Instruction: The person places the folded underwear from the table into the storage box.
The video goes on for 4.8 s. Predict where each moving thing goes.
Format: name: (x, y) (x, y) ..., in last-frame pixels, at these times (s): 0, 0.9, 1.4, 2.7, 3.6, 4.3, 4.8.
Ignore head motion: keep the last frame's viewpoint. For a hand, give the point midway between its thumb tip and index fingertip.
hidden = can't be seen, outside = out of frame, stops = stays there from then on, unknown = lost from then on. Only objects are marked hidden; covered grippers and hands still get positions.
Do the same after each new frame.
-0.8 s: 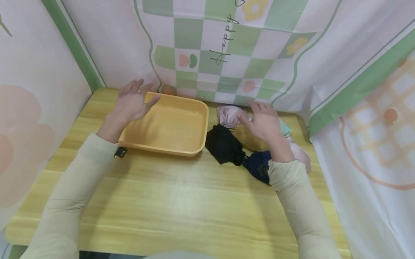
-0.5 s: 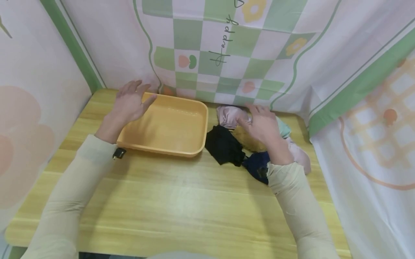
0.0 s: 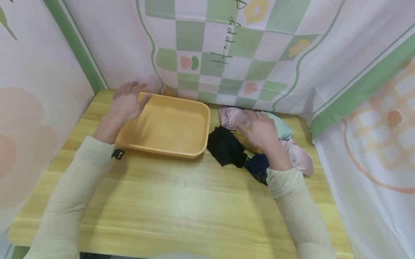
left hand: (157, 89) (148, 91) (145, 92) (134, 94) (130, 96) (128, 98) (128, 99)
right hand: (249, 117) (246, 121) (245, 127) (243, 132) (240, 136) (239, 141) (238, 141)

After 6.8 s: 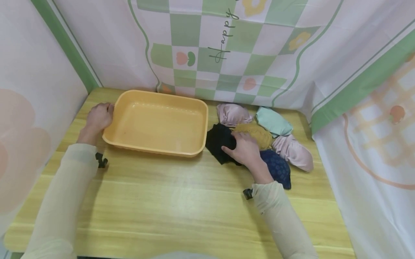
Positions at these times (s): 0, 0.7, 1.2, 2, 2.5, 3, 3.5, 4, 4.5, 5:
black folded underwear: (222, 143) (221, 142) (220, 142) (224, 139) (224, 131) (222, 127) (217, 124) (207, 122) (197, 120) (184, 121)
right hand: (235, 141) (233, 143) (232, 146) (236, 144) (237, 138) (235, 133) (230, 133) (222, 129) (212, 129) (201, 129)

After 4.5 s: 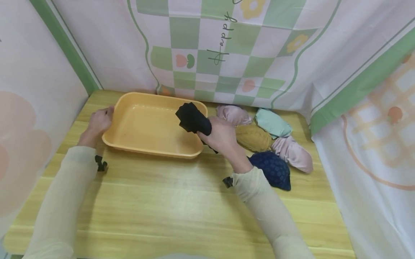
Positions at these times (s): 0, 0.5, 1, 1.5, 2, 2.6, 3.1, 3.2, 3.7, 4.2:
black folded underwear: (196, 122) (183, 122) (174, 125) (169, 131) (171, 139) (175, 139) stops
right hand: (212, 131) (200, 130) (192, 133) (187, 136) (184, 140) (188, 137) (192, 136) (193, 136) (199, 135) (205, 133)

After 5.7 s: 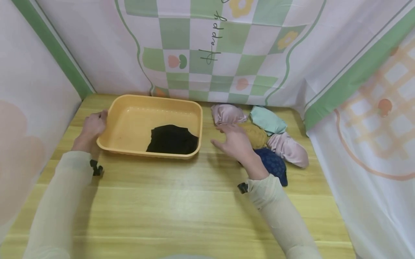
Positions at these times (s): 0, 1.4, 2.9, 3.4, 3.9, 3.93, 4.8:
right hand: (222, 134) (242, 137) (260, 142) (266, 145) (273, 149) (273, 150) (276, 155)

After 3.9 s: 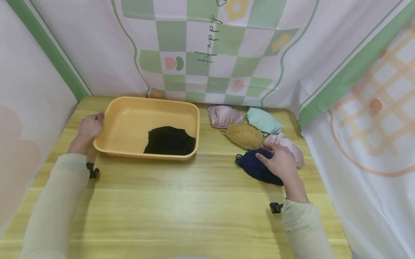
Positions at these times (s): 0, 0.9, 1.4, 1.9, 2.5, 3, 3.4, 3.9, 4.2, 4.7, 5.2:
navy patterned folded underwear: (260, 166) (260, 166) (260, 167) (259, 166) (260, 162) (259, 157) (259, 154) (253, 147) (249, 144) (241, 139) (232, 134)
right hand: (269, 149) (272, 154) (270, 156) (270, 162) (271, 162) (271, 161) (269, 159) (262, 152) (258, 148) (251, 140) (242, 139)

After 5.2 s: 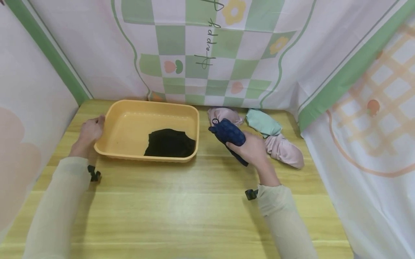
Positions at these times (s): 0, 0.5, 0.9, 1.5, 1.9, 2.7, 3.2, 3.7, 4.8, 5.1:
navy patterned folded underwear: (230, 135) (224, 132) (219, 129) (211, 126) (205, 123) (195, 119) (188, 116) (180, 114) (170, 113) (169, 117)
right hand: (241, 140) (234, 135) (230, 133) (222, 130) (216, 127) (206, 123) (200, 121) (193, 119) (185, 118) (183, 117)

